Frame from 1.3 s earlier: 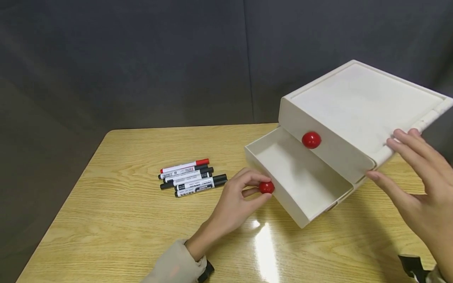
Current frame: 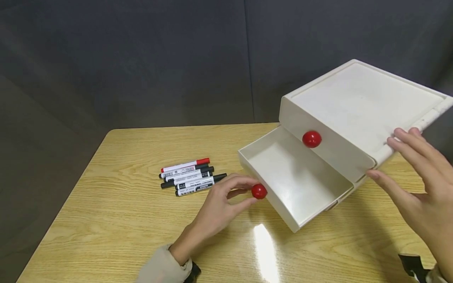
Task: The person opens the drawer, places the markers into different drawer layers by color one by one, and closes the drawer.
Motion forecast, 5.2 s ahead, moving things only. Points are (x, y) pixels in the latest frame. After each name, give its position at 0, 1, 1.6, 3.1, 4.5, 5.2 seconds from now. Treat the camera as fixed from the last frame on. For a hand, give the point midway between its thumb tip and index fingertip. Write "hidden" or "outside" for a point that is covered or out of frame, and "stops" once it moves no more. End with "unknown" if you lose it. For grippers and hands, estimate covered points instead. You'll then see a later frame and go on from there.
left hand: (257, 189) (232, 181) (217, 177) (197, 183) (195, 193) (195, 186)

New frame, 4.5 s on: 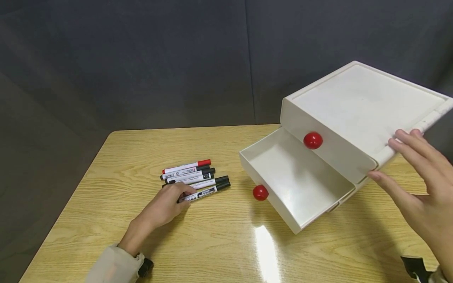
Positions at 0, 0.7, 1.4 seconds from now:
thick black-capped marker with bold label: (204, 193) (205, 185) (206, 172)
left hand: (196, 194) (196, 188) (197, 176)

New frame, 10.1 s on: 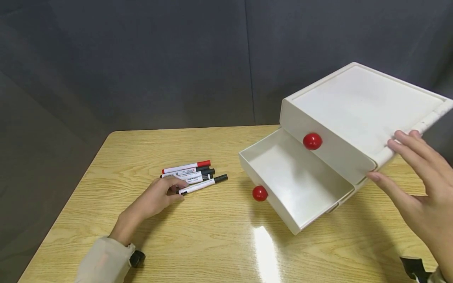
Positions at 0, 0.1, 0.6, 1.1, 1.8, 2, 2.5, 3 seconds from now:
left hand: (189, 189) (189, 191) (190, 190) (191, 189) (194, 183) (194, 182) (194, 178) unknown

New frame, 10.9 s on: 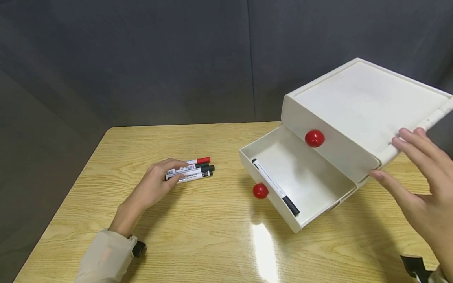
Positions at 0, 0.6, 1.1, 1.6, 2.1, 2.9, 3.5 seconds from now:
left hand: (190, 169) (183, 171) (178, 176) (178, 182) (178, 185) (182, 182) (185, 178)

